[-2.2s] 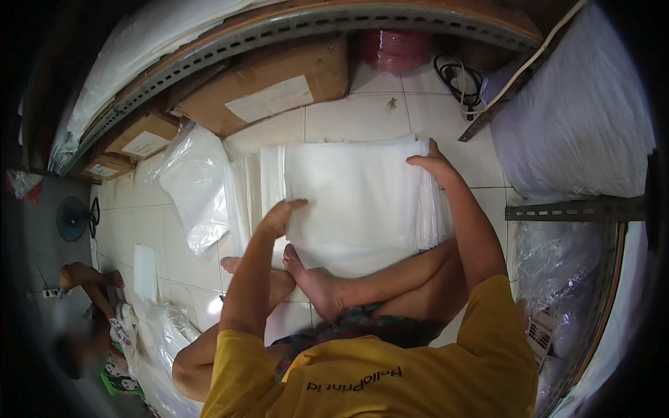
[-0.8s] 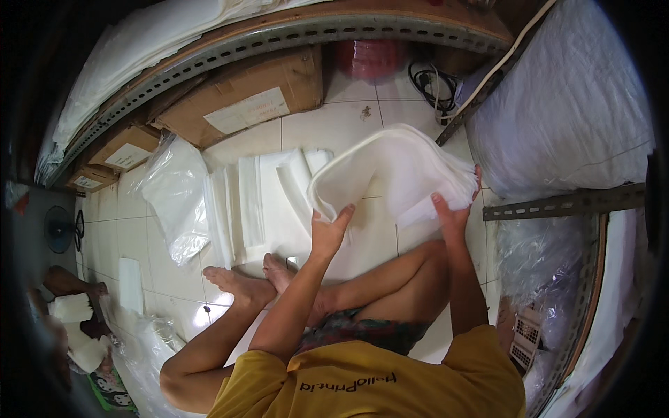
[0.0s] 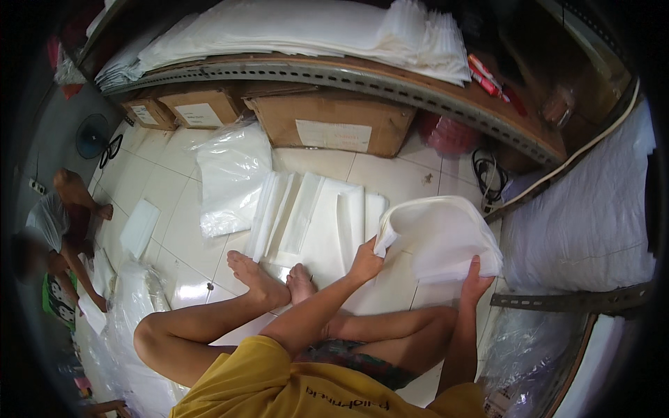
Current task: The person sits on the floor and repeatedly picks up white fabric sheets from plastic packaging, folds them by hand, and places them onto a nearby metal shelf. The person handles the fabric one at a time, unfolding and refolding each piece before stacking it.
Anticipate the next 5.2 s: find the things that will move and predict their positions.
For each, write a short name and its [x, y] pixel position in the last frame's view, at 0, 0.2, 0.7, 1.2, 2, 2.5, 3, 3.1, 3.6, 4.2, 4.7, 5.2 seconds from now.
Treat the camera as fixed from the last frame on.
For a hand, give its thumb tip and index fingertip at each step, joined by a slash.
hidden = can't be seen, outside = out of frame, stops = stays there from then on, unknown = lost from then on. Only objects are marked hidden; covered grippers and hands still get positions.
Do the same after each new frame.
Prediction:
stack of white fabric sheets: [441, 228] [426, 231] [279, 62] outside [291, 15] [260, 2] stops
left hand: [388, 246]/[388, 239] [362, 224]/[360, 219] [192, 67]/[188, 74] outside [254, 9]/outside [291, 33]/[292, 19] [316, 27]/[329, 6] [321, 19]/[331, 8] [325, 15]/[329, 12] [318, 24]/[319, 20] [262, 17]/[249, 6] [289, 53]/[300, 16]
right hand: [476, 257]/[487, 252] [494, 239]/[500, 227] outside/[417, 13] outside outside [333, 6]/[352, 9] outside/[351, 2] outside [375, 7]/[361, 3] [325, 7]/[343, 3] [356, 29]/[361, 15] outside

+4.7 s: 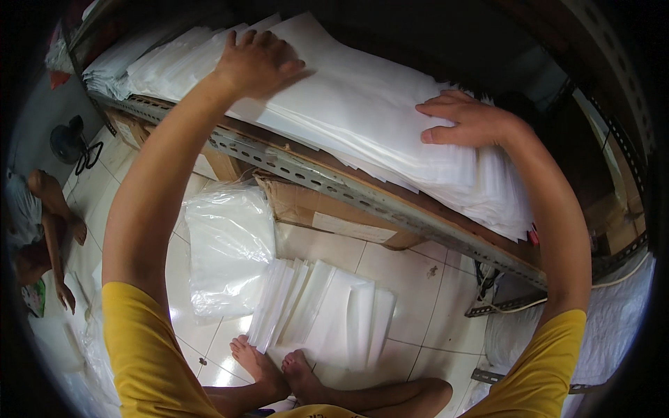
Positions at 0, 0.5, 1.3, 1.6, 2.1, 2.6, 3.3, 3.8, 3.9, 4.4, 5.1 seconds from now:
stack of white fabric sheets: [324, 311] [324, 311] [324, 311] [324, 311] [324, 311] [324, 311] [330, 311] [323, 312] [324, 313] [324, 312] [432, 339]
left hand: [302, 71]/[284, 44] [347, 163]/[368, 101] [338, 159]/[334, 94] [335, 155]/[332, 90] [297, 223]/[277, 200] [318, 340]/[322, 328] [378, 358]/[374, 334] [375, 356]/[365, 333] [374, 355]/[363, 333] [372, 367]/[359, 339] [255, 388]/[255, 376]
right hand: [426, 137]/[426, 106] [388, 50]/[402, 47] [447, 114]/[427, 107] [459, 121]/[440, 103] [514, 164]/[495, 141] [348, 331]/[349, 323] [380, 318]/[384, 322] [364, 321]/[375, 318] [363, 320]/[372, 317] [366, 322]/[363, 318] [490, 326]/[498, 316]

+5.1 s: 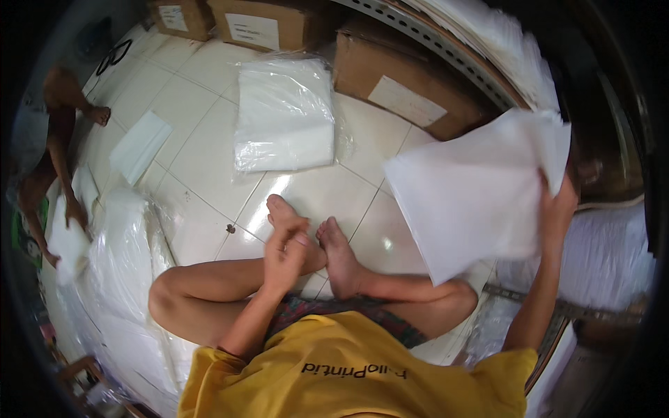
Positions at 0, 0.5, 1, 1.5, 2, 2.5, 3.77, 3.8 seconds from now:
stack of white fabric sheets: [481, 193] [418, 229] [422, 270] [476, 224] [468, 214] [498, 181] [418, 222] [412, 235]
left hand: [304, 237]/[304, 224] [258, 222]/[281, 202] [421, 294]/[482, 182] [470, 181]/[508, 131] [488, 164]/[462, 136] [582, 169]/[557, 125] [310, 209]/[308, 200] [313, 216]/[313, 206]
right hand: [532, 179]/[535, 177] [424, 255]/[424, 249] [435, 219]/[440, 201] [493, 187]/[502, 169] [528, 167]/[544, 146] [427, 211]/[408, 193] [488, 224]/[483, 202] [486, 228]/[480, 203]

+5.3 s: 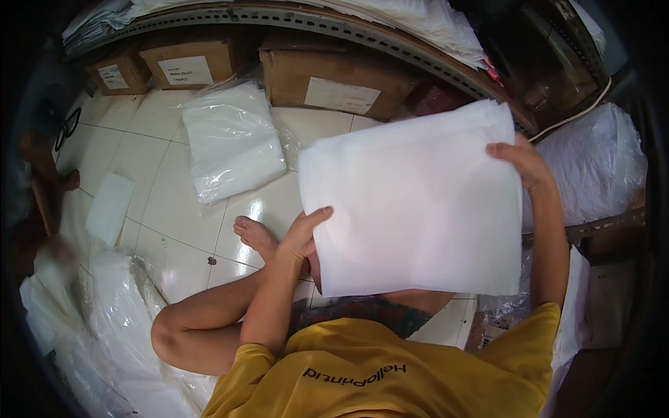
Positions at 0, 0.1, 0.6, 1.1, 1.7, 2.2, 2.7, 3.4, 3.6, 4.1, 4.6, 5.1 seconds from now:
stack of white fabric sheets: [413, 204] [399, 202] [366, 199] [400, 160] [397, 169] [390, 164] [383, 171] [319, 165] [299, 145] outside outside outside
left hand: [327, 208]/[332, 200] [320, 197]/[322, 191] [326, 190]/[317, 191] [326, 178]/[320, 172] [327, 187]/[320, 180] [328, 181]/[325, 178] [324, 178]/[319, 176] [303, 115]/[287, 111] [260, 71]/[243, 66] outside [268, 234]/[258, 231] [276, 240]/[260, 235]
right hand: [491, 149]/[479, 135] [477, 156]/[467, 145] [410, 188]/[409, 184] [443, 194]/[460, 176] [425, 202]/[446, 189] [421, 204]/[432, 195] [413, 197]/[424, 188] [376, 203]/[349, 193] [357, 189]/[339, 175] outside outside outside

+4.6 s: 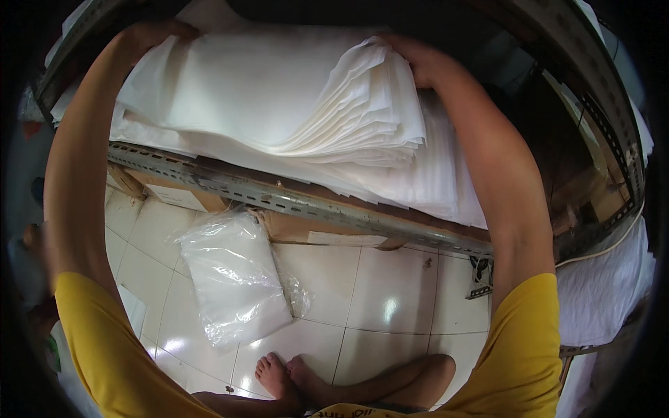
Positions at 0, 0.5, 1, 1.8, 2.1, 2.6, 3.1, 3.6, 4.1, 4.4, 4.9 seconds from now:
stack of white fabric sheets: [277, 89] [307, 116] [290, 113] stops
stack of white fabric sheets: [234, 279] [234, 279] [234, 279] [240, 276] [236, 296] [222, 327] [215, 344] [225, 326] [233, 329] [233, 327] [278, 313]
clear plastic bag: [234, 276] [234, 276] [234, 276] [240, 273] [237, 292] [225, 323] [221, 341] [229, 328] [245, 323] [237, 323] [204, 322]
left hand: [281, 362]/[271, 360] [289, 365]/[274, 362] [251, 257]/[235, 230] [226, 322]/[210, 319] [200, 342]/[199, 338] [239, 352]/[222, 340] [265, 331]/[261, 329] [264, 340]/[264, 339] [195, 355]/[185, 354] [191, 357]/[194, 355] [124, 330]/[130, 326]
right hand: [370, 38]/[361, 49] [385, 81]/[387, 93] [355, 102]/[367, 72] [286, 298]/[292, 281] [284, 326]/[286, 321] [265, 282]/[266, 274] [285, 360]/[275, 351] [264, 282]/[268, 259] [263, 320]/[280, 296] [263, 328]/[278, 306] [303, 319]/[307, 299]

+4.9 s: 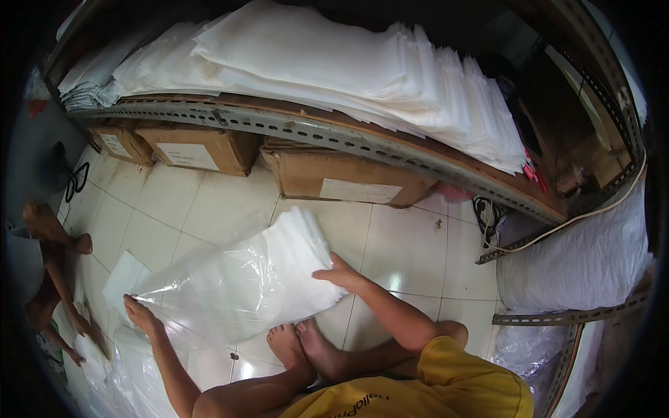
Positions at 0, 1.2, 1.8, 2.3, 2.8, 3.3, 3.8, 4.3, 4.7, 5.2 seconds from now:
stack of white fabric sheets: [287, 272] [280, 276] [280, 276] [277, 273] [278, 275] [278, 273] [259, 287] [291, 391] [294, 375] [336, 408]
clear plastic bag: [209, 291] [156, 376] stops
left hand: [125, 297]/[132, 293] [268, 402]/[260, 399] [312, 355]/[263, 338] [238, 403]/[238, 385] [278, 378]/[278, 370] [284, 374]/[282, 368] [245, 379]/[251, 374] [205, 377]/[214, 354] [202, 410]/[193, 365] [278, 389]/[264, 343]
right hand: [313, 276]/[318, 257] [328, 271]/[341, 251] [319, 277]/[326, 266] [313, 266]/[324, 259] [317, 255]/[317, 241] [312, 257]/[322, 250] [265, 246]/[274, 227] [315, 314]/[303, 297] [332, 339]/[323, 326] [310, 365]/[302, 347]

